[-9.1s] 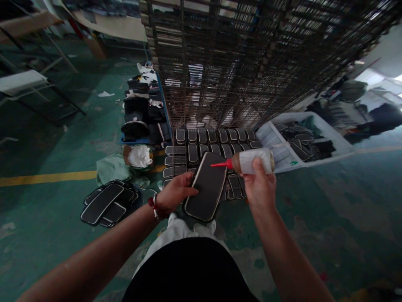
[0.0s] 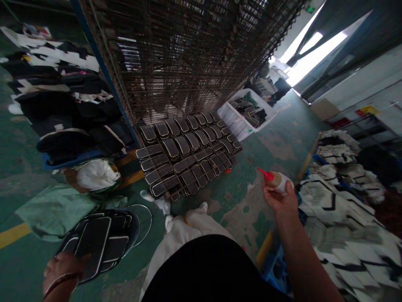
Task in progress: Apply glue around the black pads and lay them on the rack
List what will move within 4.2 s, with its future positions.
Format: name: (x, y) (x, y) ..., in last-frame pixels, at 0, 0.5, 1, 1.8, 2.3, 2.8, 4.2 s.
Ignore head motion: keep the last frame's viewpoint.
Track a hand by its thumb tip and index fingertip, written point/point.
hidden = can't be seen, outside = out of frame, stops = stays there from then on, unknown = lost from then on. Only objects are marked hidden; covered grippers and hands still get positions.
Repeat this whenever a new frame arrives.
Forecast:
glue bottle with red nozzle: (278, 181) (272, 174) (266, 166) (293, 148) (291, 154) (293, 159) (271, 161)
black pad with white trim: (92, 247) (109, 233) (130, 217) (235, 224) (239, 225) (229, 216) (219, 195)

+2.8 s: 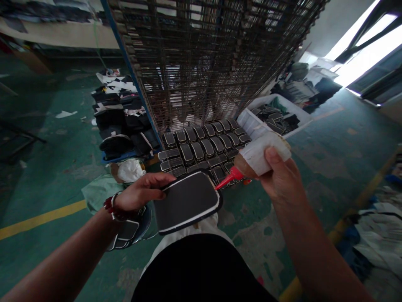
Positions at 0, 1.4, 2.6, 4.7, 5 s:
glue bottle with red nozzle: (259, 156) (246, 160) (239, 166) (213, 175) (224, 173)
black pad with white trim: (187, 202) (189, 187) (178, 174) hidden hidden
left hand: (169, 198)/(179, 185) (180, 180)/(182, 167) (165, 171)/(170, 161) unknown
right hand: (271, 148)/(262, 151) (256, 152)/(250, 155) (246, 164)/(248, 153) (226, 169)/(211, 168) (237, 166)/(225, 166)

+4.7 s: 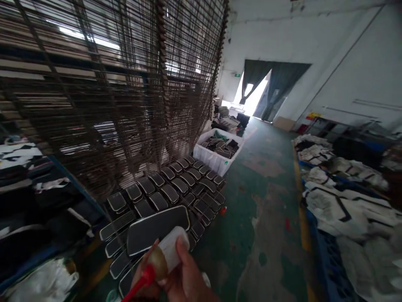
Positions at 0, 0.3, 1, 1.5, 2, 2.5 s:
glue bottle with red nozzle: (166, 254) (179, 243) (185, 244) (201, 203) (204, 200) (196, 212)
black pad with white trim: hidden hidden (143, 257) (136, 286) (135, 280) (131, 284)
right hand: (179, 238)/(165, 241) (189, 228)/(180, 230) (185, 227)/(181, 223) (203, 196)/(205, 190) (206, 193)/(207, 190) (199, 203)/(199, 202)

